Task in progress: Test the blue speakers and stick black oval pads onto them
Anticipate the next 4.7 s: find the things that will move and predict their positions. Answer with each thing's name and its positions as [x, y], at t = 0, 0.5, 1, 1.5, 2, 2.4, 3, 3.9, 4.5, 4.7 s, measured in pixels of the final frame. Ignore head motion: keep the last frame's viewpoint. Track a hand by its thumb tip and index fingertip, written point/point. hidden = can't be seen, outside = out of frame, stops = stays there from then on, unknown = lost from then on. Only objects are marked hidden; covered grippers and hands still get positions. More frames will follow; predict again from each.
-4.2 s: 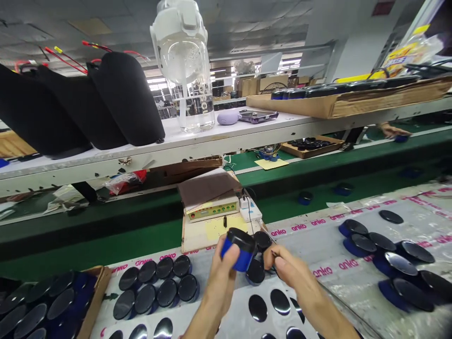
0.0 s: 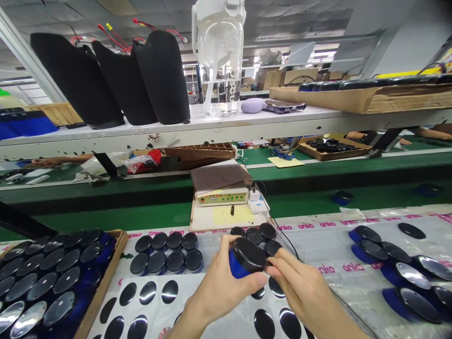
blue speaker with black top: [258, 256] [258, 256] [258, 256] [258, 256] [260, 256] [264, 248] [231, 248] [205, 241] stops
blue speaker with black top: [247, 258] [259, 259] [255, 265] [240, 259] [242, 261] [242, 261] [242, 261] [242, 261] hidden hidden
blue speaker with black top: [238, 233] [238, 233] [238, 233] [238, 233] [239, 234] [238, 236] [238, 236] [245, 238] [256, 258] [248, 269]
blue speaker with black top: [254, 235] [254, 235] [254, 235] [254, 235] [254, 235] [254, 235] [254, 235] [264, 239] hidden hidden
black test cable: [291, 245] [288, 244] [286, 243] [284, 242] [283, 239] hidden hidden hidden hidden hidden
left hand: [265, 275]/[247, 245] [263, 278]/[268, 259] [261, 287]/[259, 250] [247, 278]/[238, 248] [245, 239]/[239, 225] [265, 274]/[260, 231] [230, 259]/[233, 233] [251, 248]/[248, 229] [268, 276]/[257, 241] [251, 287]/[247, 248]
right hand: [273, 268]/[265, 270] [270, 269]/[264, 270] [266, 277]/[260, 281] [270, 265]/[274, 268] [261, 262]/[262, 258] [267, 251]/[270, 237] [259, 250]/[261, 238] [264, 245]/[265, 230] [257, 251]/[256, 241] [252, 259]/[252, 245]

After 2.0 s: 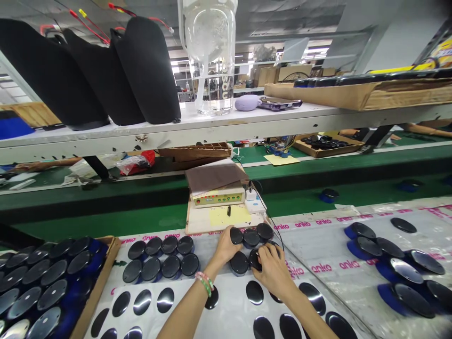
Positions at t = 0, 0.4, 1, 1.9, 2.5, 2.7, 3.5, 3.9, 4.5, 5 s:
blue speaker with black top: [257, 259] [261, 251] [228, 252] [201, 245] stops
blue speaker with black top: [239, 263] [239, 263] [239, 263] [239, 263] hidden hidden [262, 274] [263, 262] [262, 254] [262, 254]
blue speaker with black top: [236, 236] [235, 239] [235, 239] [242, 240] [253, 263] [245, 275] [206, 262] stops
blue speaker with black top: [251, 236] [251, 236] [251, 236] [261, 242] hidden hidden [253, 244] [253, 243] [251, 235] [251, 235]
blue speaker with black top: [365, 248] [365, 248] [365, 248] [365, 248] [365, 248] [365, 248] [365, 248] [365, 248] [356, 232] [243, 251]
black test cable: [280, 240] hidden hidden hidden hidden hidden hidden [287, 244] [324, 245] [313, 248]
left hand: [242, 241]/[236, 227] [262, 279]/[257, 234] [227, 263]/[229, 236] [248, 250]/[244, 230] [265, 282]/[254, 244] [249, 293]/[244, 253] [264, 287]/[265, 260] [262, 273]/[265, 248] [257, 250]/[262, 240] [243, 249]/[249, 237]
right hand: [258, 264]/[259, 261] [264, 255]/[267, 240] [256, 254]/[258, 241] [261, 248]/[262, 232] [254, 256]/[253, 245] [249, 264]/[249, 249] [269, 254]/[277, 255] [274, 258]/[276, 252] [342, 228]/[354, 237] unknown

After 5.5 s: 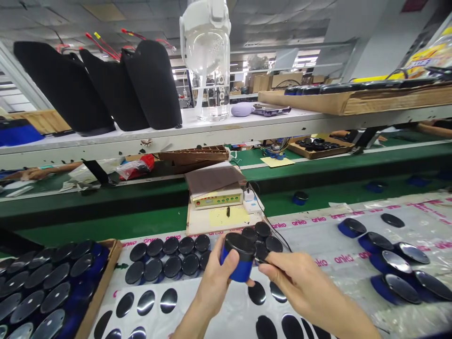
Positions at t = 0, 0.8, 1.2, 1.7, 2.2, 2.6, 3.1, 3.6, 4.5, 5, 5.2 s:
blue speaker with black top: [238, 256] [255, 260] [255, 257] [234, 237] stops
blue speaker with black top: [300, 198] [300, 198] [300, 198] [300, 198] [284, 196] [250, 231] [242, 252] [255, 264] [246, 280] [246, 260] [245, 258]
black test cable: [286, 243] hidden hidden [302, 238] [287, 228] [273, 232] [284, 240] [283, 247] [281, 257] [284, 248] [286, 248]
left hand: [237, 249]/[239, 235] [258, 281]/[259, 268] [256, 278]/[252, 256] [236, 247]/[233, 228] [240, 230]/[238, 220] [250, 243]/[245, 222] [237, 245]/[243, 235] [265, 288]/[253, 244] [258, 307]/[249, 253] [251, 278]/[247, 248] [253, 271]/[241, 238]
right hand: [262, 267]/[280, 285] [268, 267]/[266, 276] [266, 269]/[261, 274] [306, 220]/[306, 229] [281, 198]/[288, 202] [271, 230]/[268, 243] [265, 258]/[268, 271] [271, 262]/[258, 258] [262, 285]/[262, 294] [283, 252]/[288, 258] [276, 255]/[276, 252]

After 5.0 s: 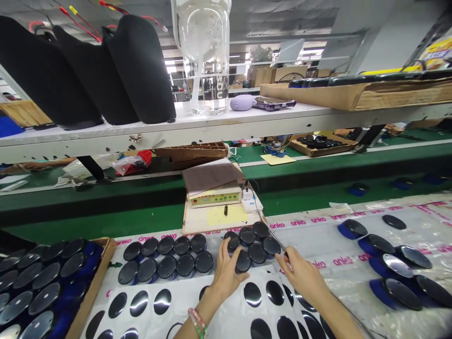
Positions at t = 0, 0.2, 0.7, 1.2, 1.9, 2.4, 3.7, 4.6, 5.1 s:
blue speaker with black top: [261, 230] [261, 230] [255, 231] [262, 227] [266, 231] [272, 235] [247, 235] [250, 237] [260, 234]
blue speaker with black top: [272, 246] [271, 245] [272, 247] [272, 248] [274, 249] [288, 256] [295, 256] stops
black test cable: [282, 249] [285, 248] [291, 246] [297, 244] [312, 245] stops
left hand: [247, 279]/[244, 248] [249, 272]/[238, 238] [260, 247]/[253, 225] [271, 238]/[264, 220] [269, 236]/[269, 228] [279, 250]/[278, 227] [127, 245]/[110, 237] [217, 256]/[222, 235] [250, 239]/[249, 224]
right hand: [281, 253]/[286, 259] [274, 255]/[274, 252] [260, 235]/[258, 228] [311, 217]/[311, 217] [275, 257]/[271, 238] [287, 258]/[287, 244] [229, 246]/[224, 234] [255, 246]/[244, 227] [260, 236]/[258, 224]

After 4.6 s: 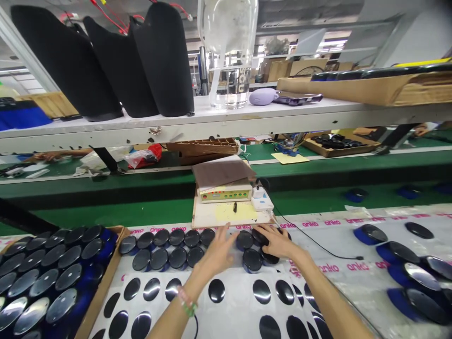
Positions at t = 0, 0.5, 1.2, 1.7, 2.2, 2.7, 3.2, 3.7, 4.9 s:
blue speaker with black top: [270, 254] [270, 254] [274, 255] [275, 255] [282, 251] [227, 236] stops
blue speaker with black top: [244, 240] [257, 232] stops
blue speaker with black top: [252, 261] [252, 261] [257, 252] [258, 253] [266, 257] [273, 256] [264, 257] [256, 257] hidden
blue speaker with black top: [261, 236] [271, 234] [276, 233] stops
left hand: [227, 252]/[233, 232] [261, 238]/[260, 224] [260, 265]/[256, 239] [258, 262]/[256, 240] [271, 262]/[269, 246] [203, 236]/[206, 233] [273, 282]/[275, 274] [242, 260]/[238, 248] [246, 260]/[251, 233]
right hand: [265, 245]/[254, 226] [271, 236]/[269, 224] [285, 259]/[280, 242] [272, 262]/[271, 251] [288, 244]/[279, 241] [220, 233]/[222, 229] [244, 246]/[245, 241] [257, 244]/[251, 242] [283, 264]/[289, 248]

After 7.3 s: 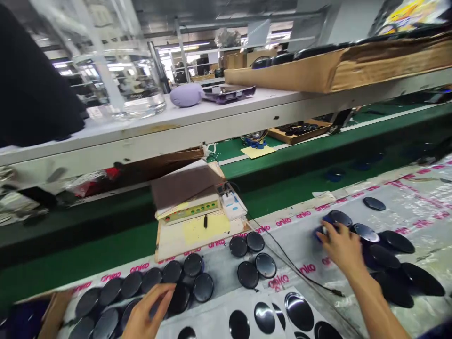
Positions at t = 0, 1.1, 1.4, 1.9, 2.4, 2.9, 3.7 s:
black oval pad: hidden [247, 335] [223, 308] [199, 286] [200, 285] [200, 287] hidden
left hand: [173, 298]/[178, 289] outside/[208, 318] [202, 319]/[193, 296] [209, 301]/[193, 283] [208, 300]/[193, 283] [207, 299]/[192, 282] [211, 298]/[209, 274]
right hand: [319, 228]/[318, 222] [248, 324]/[248, 338] [226, 302]/[232, 290] [208, 272]/[209, 271] [209, 273]/[211, 268] [208, 273]/[210, 267] [222, 280]/[221, 274]

